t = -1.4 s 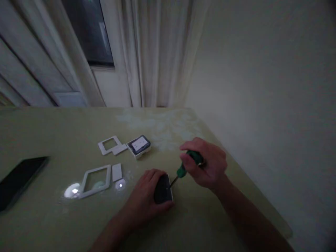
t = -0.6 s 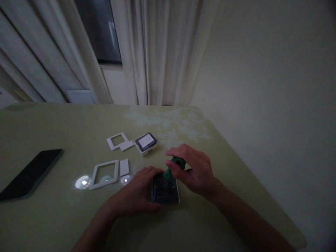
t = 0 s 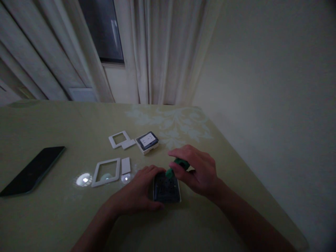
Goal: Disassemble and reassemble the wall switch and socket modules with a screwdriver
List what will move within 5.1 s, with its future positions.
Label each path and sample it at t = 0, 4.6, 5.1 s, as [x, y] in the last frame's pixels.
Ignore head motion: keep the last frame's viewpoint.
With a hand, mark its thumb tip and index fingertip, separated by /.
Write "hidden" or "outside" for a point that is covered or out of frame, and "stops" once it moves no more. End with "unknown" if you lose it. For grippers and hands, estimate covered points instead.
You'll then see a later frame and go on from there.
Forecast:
green-handled screwdriver: [173, 170] [163, 174] [163, 174]
black switch module in white box: [167, 188] [168, 198] [168, 196]
left hand: [161, 208]/[167, 174] [170, 206]/[175, 192] [167, 209]/[175, 190]
right hand: [170, 167]/[168, 157] [151, 179]/[153, 172] [155, 181]/[154, 169]

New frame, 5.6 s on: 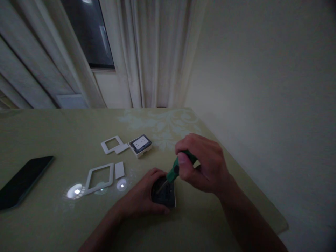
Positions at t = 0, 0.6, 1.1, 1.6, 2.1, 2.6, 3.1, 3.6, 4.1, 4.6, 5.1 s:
green-handled screwdriver: [174, 172] [196, 161] [194, 166] [196, 163] [198, 165] [192, 162] [183, 169] [182, 171] [183, 169] [192, 160] [174, 178]
black switch module in white box: [163, 193] [164, 194] [165, 195] [166, 196] [165, 195] [161, 191] [165, 191] [166, 191] [166, 191] [153, 169] [158, 169]
left hand: [168, 213]/[170, 177] [164, 211]/[174, 180] [165, 210]/[173, 181] [163, 210]/[174, 178] [166, 209]/[173, 178] [159, 210]/[162, 174] [161, 209]/[164, 175] [162, 210]/[164, 173] [164, 210]/[166, 173] [152, 177]/[157, 161] [147, 175]/[160, 163]
right hand: [179, 155]/[177, 161] [206, 142]/[204, 151] [206, 149]/[202, 157] [206, 143]/[202, 152] [209, 149]/[204, 157] [204, 146]/[198, 153] [196, 157]/[191, 162] [196, 160]/[192, 164] [198, 159]/[194, 163] [204, 143]/[199, 151] [175, 157]/[177, 160]

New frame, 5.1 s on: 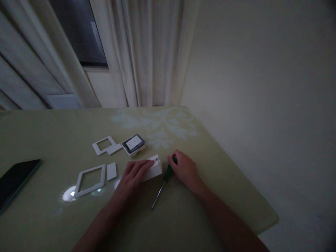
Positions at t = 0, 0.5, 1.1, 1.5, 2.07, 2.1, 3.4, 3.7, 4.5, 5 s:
green-handled screwdriver: [165, 178] [163, 192] stops
black switch module in white box: [152, 168] [150, 169] [149, 169] [124, 156] [141, 177] [141, 178] [153, 186] stops
left hand: [141, 175]/[153, 162] [142, 174]/[145, 170] [140, 171]/[147, 167] [131, 159]/[117, 150] [142, 173]/[141, 164] [143, 174]/[141, 166] [155, 197]/[157, 174] stops
right hand: [170, 156]/[172, 159] [159, 169]/[160, 147] [159, 176]/[153, 153] [154, 186]/[150, 178] [159, 181]/[159, 183] [159, 181]/[159, 183] [164, 180]/[156, 184] [159, 182]/[156, 184] [160, 184]/[157, 185] [164, 178]/[161, 176]

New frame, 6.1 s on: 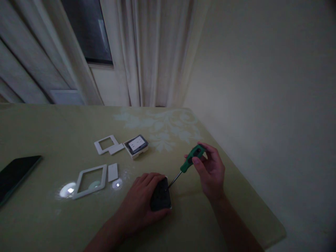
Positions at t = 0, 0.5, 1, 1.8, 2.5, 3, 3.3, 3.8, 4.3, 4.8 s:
green-handled screwdriver: [185, 167] [186, 166] [187, 172] [165, 164] [166, 165] [163, 167] [163, 166] [160, 170] [163, 163] [168, 167]
black switch module in white box: [161, 195] [161, 194] [161, 195] [157, 188] stops
left hand: [166, 209]/[166, 180] [166, 209]/[167, 180] [166, 209]/[167, 180] [161, 197]/[161, 174] [160, 195]/[160, 171] stops
right hand: [193, 157]/[198, 145] [195, 157]/[200, 145] [192, 167]/[201, 152] [162, 165]/[148, 147] [161, 166]/[150, 148] [161, 165]/[151, 149] [157, 170]/[145, 150] [158, 169]/[147, 153] [159, 166]/[148, 142] [155, 167]/[149, 150]

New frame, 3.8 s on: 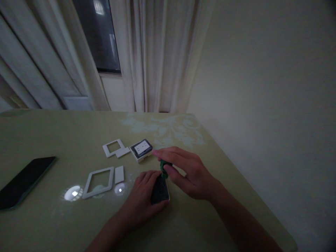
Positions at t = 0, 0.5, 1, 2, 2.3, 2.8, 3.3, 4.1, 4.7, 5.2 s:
green-handled screwdriver: [164, 171] [167, 165] [171, 169] [171, 165] [171, 166] [168, 173] [170, 170] [171, 170] [168, 171] [167, 169]
black switch module in white box: [160, 190] [159, 190] [159, 191] [160, 189] [159, 189] [159, 191] [161, 189] [165, 194] stops
left hand: [165, 199]/[164, 175] [164, 199]/[164, 176] [164, 199]/[164, 177] [163, 198]/[164, 174] [163, 198]/[164, 174] [163, 197]/[164, 177] [164, 197]/[164, 175] [163, 205]/[164, 181] [164, 207]/[167, 181] [167, 206]/[168, 182]
right hand: [162, 171]/[153, 156] [164, 169]/[154, 145] [160, 169]/[155, 153] [164, 169]/[158, 153] [165, 168]/[158, 156] [163, 180]/[150, 158] [167, 174]/[154, 157] [161, 164]/[163, 165] [162, 163]/[162, 163] [160, 170]/[153, 158]

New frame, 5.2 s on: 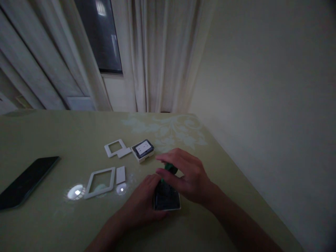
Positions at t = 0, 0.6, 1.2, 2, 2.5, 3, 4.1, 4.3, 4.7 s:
green-handled screwdriver: [169, 171] [163, 179] [161, 176] [159, 179] [162, 179] [160, 178] [165, 173] [167, 173] [164, 175]
left hand: [169, 207]/[169, 183] [169, 207]/[171, 186] [169, 209]/[172, 187] [169, 207]/[171, 186] [168, 207]/[170, 190] [167, 206]/[170, 188] [168, 207]/[172, 186] [168, 207]/[171, 186] [168, 207]/[169, 187]
right hand: [162, 171]/[155, 159] [169, 181]/[149, 166] [161, 184]/[149, 164] [160, 184]/[146, 167] [156, 187]/[152, 171] [154, 189]/[146, 167] [157, 185]/[156, 170] [155, 184]/[158, 169] [161, 181]/[146, 167]

